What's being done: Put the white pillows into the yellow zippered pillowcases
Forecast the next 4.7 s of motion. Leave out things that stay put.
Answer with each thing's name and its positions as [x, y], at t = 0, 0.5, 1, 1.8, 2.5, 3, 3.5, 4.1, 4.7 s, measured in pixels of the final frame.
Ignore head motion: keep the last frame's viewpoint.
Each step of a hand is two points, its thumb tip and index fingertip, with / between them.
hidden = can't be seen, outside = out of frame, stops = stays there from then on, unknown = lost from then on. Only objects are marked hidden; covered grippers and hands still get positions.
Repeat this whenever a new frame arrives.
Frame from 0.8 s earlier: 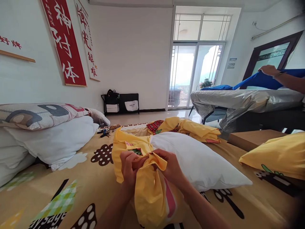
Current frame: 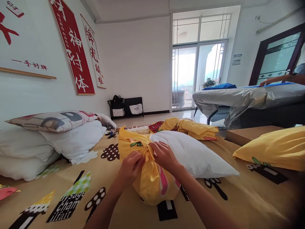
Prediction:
yellow cartoon-print pillowcase: [149, 167] [147, 169] [148, 168] [146, 170] [148, 174] [147, 174] [146, 173] [144, 173] [142, 173]
left hand: [143, 158]/[139, 166] [141, 159]/[135, 167] [143, 156]/[140, 162] [142, 179]/[136, 188] [137, 166]/[139, 164] [135, 163]/[135, 165] [134, 166]/[135, 165] [131, 169]/[131, 170] [125, 174]/[127, 174]
right hand: [154, 148]/[149, 149] [152, 154]/[148, 153] [156, 153]/[153, 148] [153, 157]/[149, 152] [148, 161]/[144, 160] [143, 167]/[142, 165] [149, 168]/[151, 172] [152, 164]/[153, 169] [139, 184]/[135, 170]

